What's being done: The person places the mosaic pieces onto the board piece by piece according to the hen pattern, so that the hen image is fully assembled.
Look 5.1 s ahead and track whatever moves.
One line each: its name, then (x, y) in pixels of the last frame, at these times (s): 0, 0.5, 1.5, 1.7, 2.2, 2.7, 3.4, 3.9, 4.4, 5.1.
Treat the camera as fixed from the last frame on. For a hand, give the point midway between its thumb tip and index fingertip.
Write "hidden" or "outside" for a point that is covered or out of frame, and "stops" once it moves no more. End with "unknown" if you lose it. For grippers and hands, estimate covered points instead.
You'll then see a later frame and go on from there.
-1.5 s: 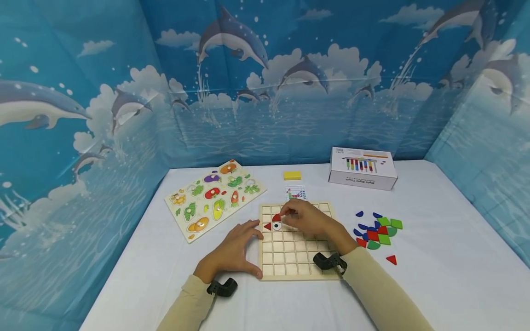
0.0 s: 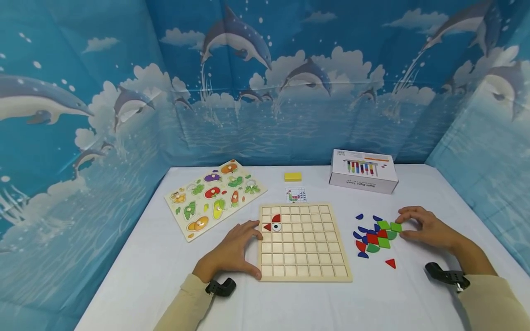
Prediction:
light green square tile: (396, 227) (396, 225) (398, 222) (398, 222) (398, 213) (370, 198) (317, 205) (284, 225) (278, 233) (278, 235)
right hand: (404, 230) (405, 229) (408, 224) (407, 224) (406, 214) (379, 201) (328, 208) (297, 226) (290, 235) (289, 237)

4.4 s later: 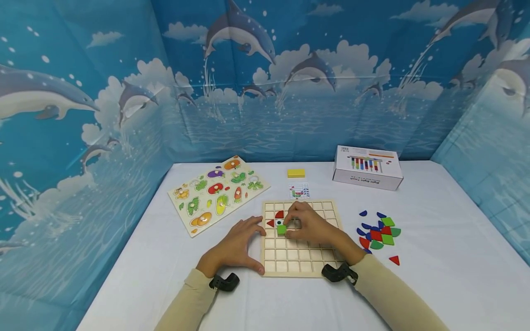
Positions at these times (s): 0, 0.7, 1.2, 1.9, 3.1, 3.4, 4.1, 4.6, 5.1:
right hand: (293, 231) (292, 233) (292, 233) (292, 233) (294, 231) (309, 221) (384, 208) (396, 220) (396, 222)

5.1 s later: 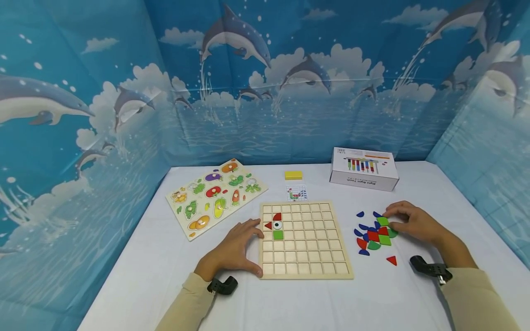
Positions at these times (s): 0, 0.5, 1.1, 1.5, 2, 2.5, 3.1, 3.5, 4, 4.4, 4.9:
light green square tile: (383, 221) (382, 219) (384, 219) (382, 218) (356, 212) (316, 218) (286, 235) (281, 241) stops
right hand: (392, 222) (393, 221) (393, 220) (392, 220) (367, 213) (328, 218) (299, 235) (293, 241) stops

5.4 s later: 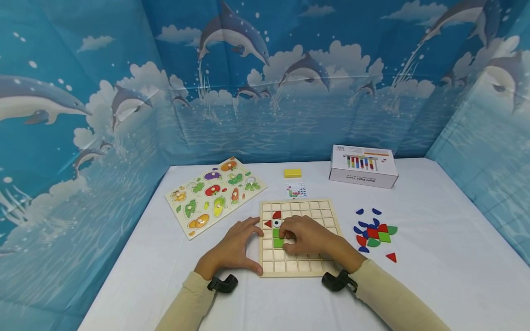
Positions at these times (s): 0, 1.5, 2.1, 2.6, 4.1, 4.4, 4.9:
right hand: (291, 243) (396, 227) (404, 234) (400, 234) (405, 236) stops

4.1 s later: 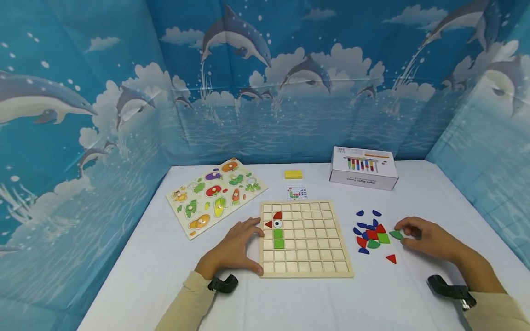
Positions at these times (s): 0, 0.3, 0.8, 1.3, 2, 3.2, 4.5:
dark green quarter-circle tile: (396, 234) (397, 235) (396, 235) (396, 232) (360, 220) (297, 234) (280, 255)
right hand: (405, 238) (406, 238) (406, 239) (405, 236) (371, 224) (308, 235) (292, 257)

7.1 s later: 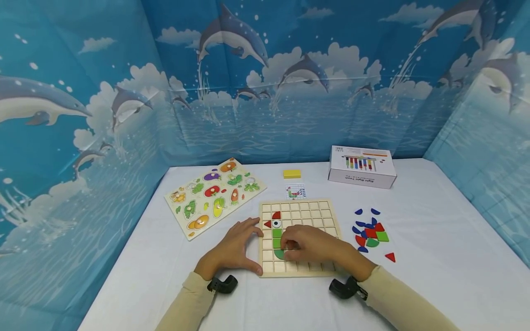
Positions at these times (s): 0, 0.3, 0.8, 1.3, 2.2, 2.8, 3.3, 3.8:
right hand: (292, 253) (308, 243) (360, 238) (400, 240) (395, 241) (396, 241) (397, 239) (387, 234)

